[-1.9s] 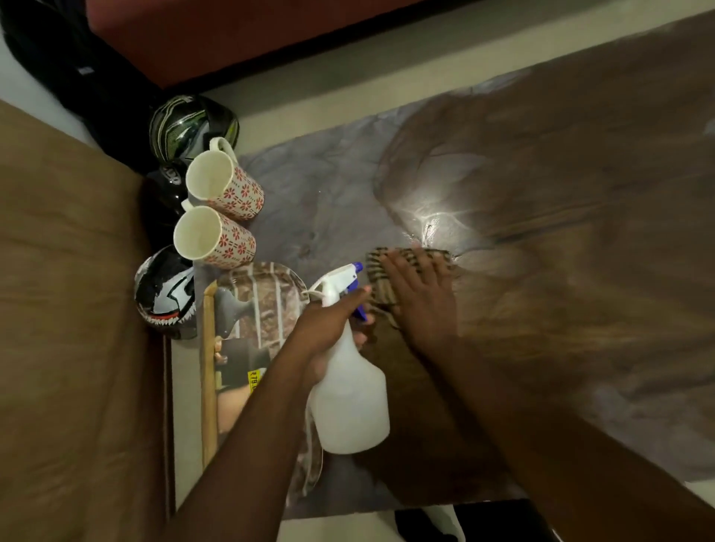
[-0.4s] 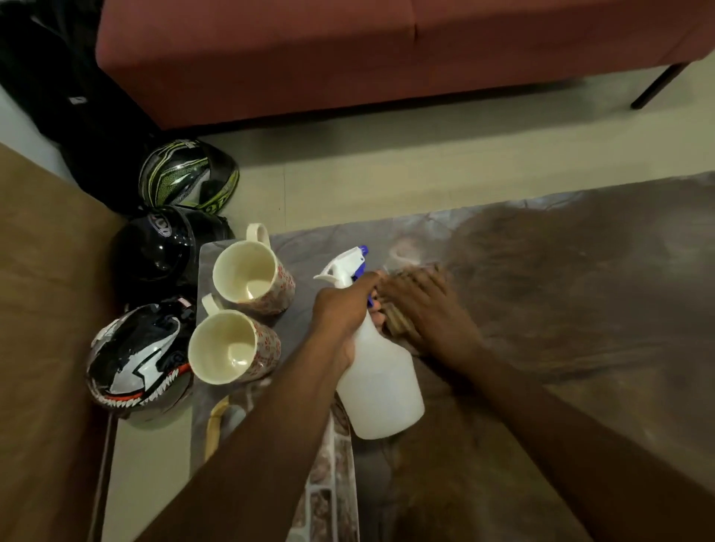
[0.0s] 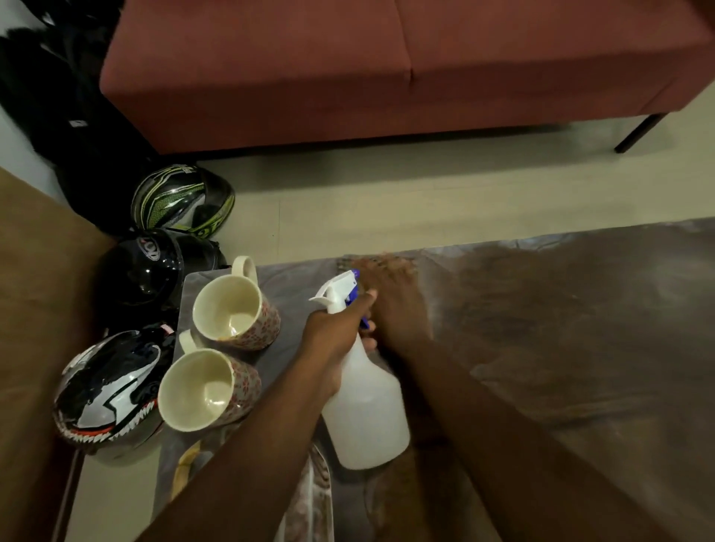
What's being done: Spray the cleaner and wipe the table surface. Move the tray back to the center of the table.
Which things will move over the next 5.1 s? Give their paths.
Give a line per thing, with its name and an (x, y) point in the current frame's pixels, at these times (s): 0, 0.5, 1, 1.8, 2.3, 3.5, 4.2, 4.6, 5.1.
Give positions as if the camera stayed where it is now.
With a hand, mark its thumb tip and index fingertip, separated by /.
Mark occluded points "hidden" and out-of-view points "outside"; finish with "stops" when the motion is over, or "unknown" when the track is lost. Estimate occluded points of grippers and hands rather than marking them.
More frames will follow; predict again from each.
white spray bottle with blue nozzle: (360, 386) (369, 407) (396, 440) outside outside (644, 371) (674, 374) stops
checkered cloth: (382, 285) (422, 304) (566, 391) outside outside outside outside stops
brick-patterned serving tray: (296, 508) (296, 508) (296, 508) (296, 508) (296, 508) (296, 508) (296, 508) (296, 508) outside
left hand: (375, 292)/(374, 311) (400, 322)/(397, 343) (474, 395)/(462, 408) outside outside outside (697, 526)/(634, 452) outside outside
right hand: (363, 301)/(361, 276) (404, 325)/(412, 286) (557, 420)/(567, 373) outside outside outside outside outside outside

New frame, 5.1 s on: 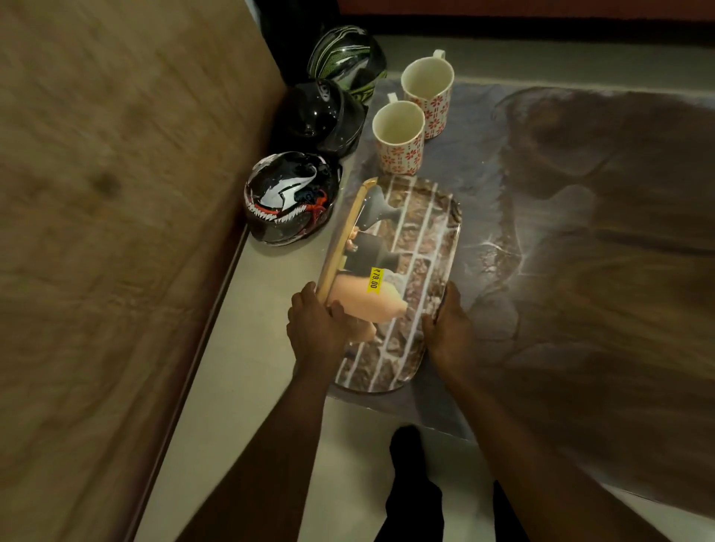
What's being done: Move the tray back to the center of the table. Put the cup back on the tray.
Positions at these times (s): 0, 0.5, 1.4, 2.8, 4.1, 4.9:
brick-patterned serving tray: (387, 284) (484, 288) (640, 309) (632, 310) stops
white mug with red flowers: (428, 93) (428, 93) (428, 93) (429, 94) (708, 252) (698, 241)
white mug with red flowers: (399, 136) (399, 136) (399, 136) (396, 141) (656, 300) (645, 301)
left hand: (333, 304)/(314, 287) (412, 307)/(406, 299) (579, 295)/(546, 264) (413, 145)/(404, 150) outside/(678, 278) outside
right hand: (426, 312)/(440, 287) (537, 313)/(549, 293) (640, 313)/(668, 280) (413, 103)/(413, 107) (714, 302)/(704, 293) outside

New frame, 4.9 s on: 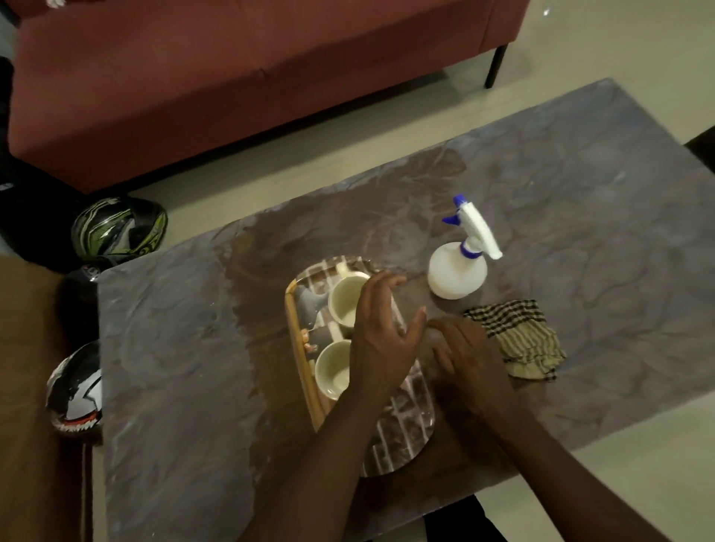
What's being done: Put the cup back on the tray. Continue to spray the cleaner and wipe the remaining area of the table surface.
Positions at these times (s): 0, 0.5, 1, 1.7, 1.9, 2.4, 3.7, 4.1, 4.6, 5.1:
white spray bottle with blue nozzle: (463, 256) (465, 252) (454, 254) (153, 446) (127, 463) (130, 410) (64, 348) (63, 347) (39, 357) (33, 374)
checkered cloth: (517, 338) (520, 335) (512, 315) (194, 344) (209, 359) (227, 351) (151, 309) (157, 294) (129, 308) (120, 330)
left hand: (422, 306)/(400, 279) (495, 271)/(439, 226) (475, 242)/(435, 221) (135, 387)/(139, 376) (120, 398)/(132, 386) (148, 347)/(145, 360) (104, 296)/(102, 307) (99, 294)/(101, 303) (79, 299)/(78, 312) (65, 317)/(53, 329)
right hand: (433, 337)/(428, 322) (474, 354)/(487, 314) (514, 334)/(509, 299) (209, 366)/(179, 332) (213, 379)/(195, 347) (200, 374)/(212, 344) (136, 330)/(138, 307) (130, 307)/(140, 285) (105, 330)/(105, 309) (113, 347)/(107, 329)

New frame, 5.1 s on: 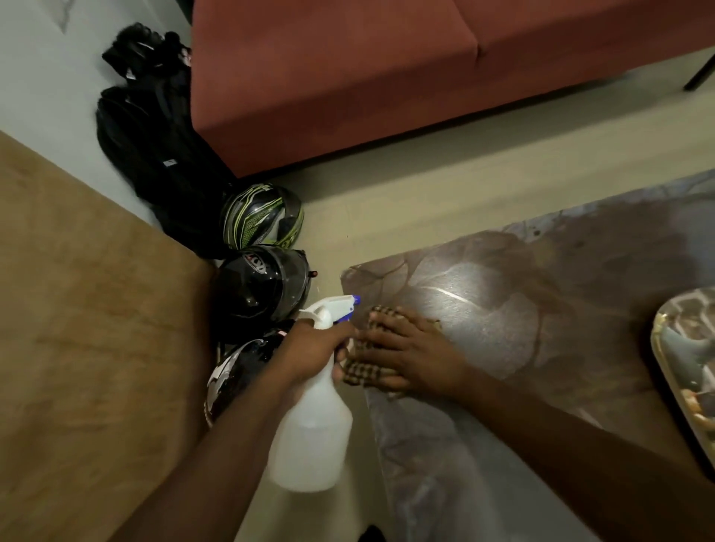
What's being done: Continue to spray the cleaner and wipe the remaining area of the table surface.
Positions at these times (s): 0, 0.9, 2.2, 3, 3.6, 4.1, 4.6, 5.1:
white spray bottle with blue nozzle: (315, 405) outside outside outside outside (419, 451) (321, 386) (309, 418)
checkered cloth: (383, 350) (474, 463) outside outside (560, 421) (494, 366) (430, 286) (438, 264)
left hand: (354, 330)/(349, 347) (401, 491)/(398, 467) outside outside (549, 461)/(527, 446) (486, 386)/(458, 370) (371, 319)/(367, 311) (360, 342)/(350, 333)
right hand: (376, 372)/(362, 346) (462, 503)/(443, 459) outside outside (529, 425)/(543, 386) (461, 373)/(472, 339) (407, 287)/(416, 267) (406, 261)/(416, 244)

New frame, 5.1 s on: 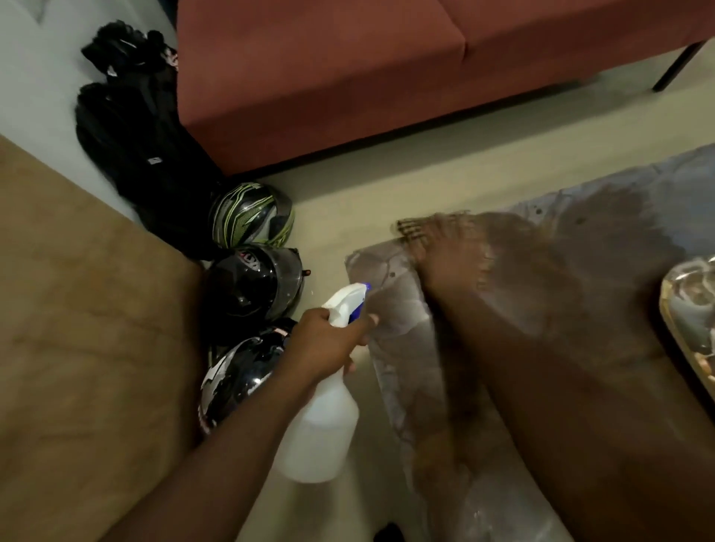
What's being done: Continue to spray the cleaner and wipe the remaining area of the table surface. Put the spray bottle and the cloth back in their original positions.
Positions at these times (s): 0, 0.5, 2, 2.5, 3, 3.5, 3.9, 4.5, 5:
white spray bottle with blue nozzle: (324, 400) (377, 487) outside outside outside outside stops
checkered cloth: (444, 246) (491, 359) outside outside outside outside stops
brick-patterned serving tray: (690, 313) (690, 313) (690, 313) (690, 313) (690, 313) (690, 313) (690, 313) outside outside
left hand: (375, 318)/(362, 312) (426, 401)/(417, 383) unknown
right hand: (413, 242)/(421, 227) (469, 385)/(475, 343) unknown

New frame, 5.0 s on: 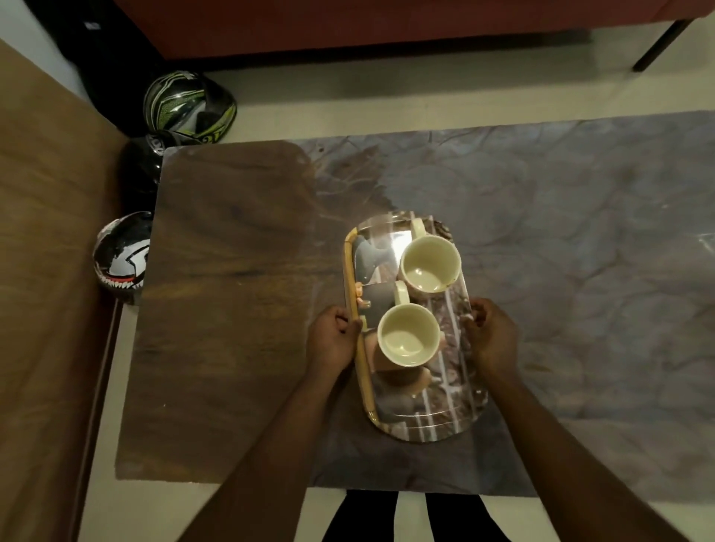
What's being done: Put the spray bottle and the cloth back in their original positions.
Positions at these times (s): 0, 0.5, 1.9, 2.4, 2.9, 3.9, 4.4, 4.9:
brick-patterned serving tray: (416, 327) (459, 289) (464, 283) (459, 279) (465, 280) stops
white mug with red flowers: (408, 334) (408, 334) (408, 334) (408, 334) (408, 334) (516, 264) stops
left hand: (360, 321)/(355, 327) (460, 333)/(460, 341) (358, 270)/(337, 258) (356, 292)/(358, 285) (347, 273)/(335, 262) (460, 290)/(461, 247) (456, 283)/(442, 228) (361, 278)/(345, 262)
right hand: (466, 316)/(463, 307) (471, 233)/(467, 222) (570, 275)/(587, 255) (565, 296)/(557, 288) (570, 279)/(579, 262) (483, 272)/(529, 240) (492, 261)/(506, 235) (570, 298)/(586, 290)

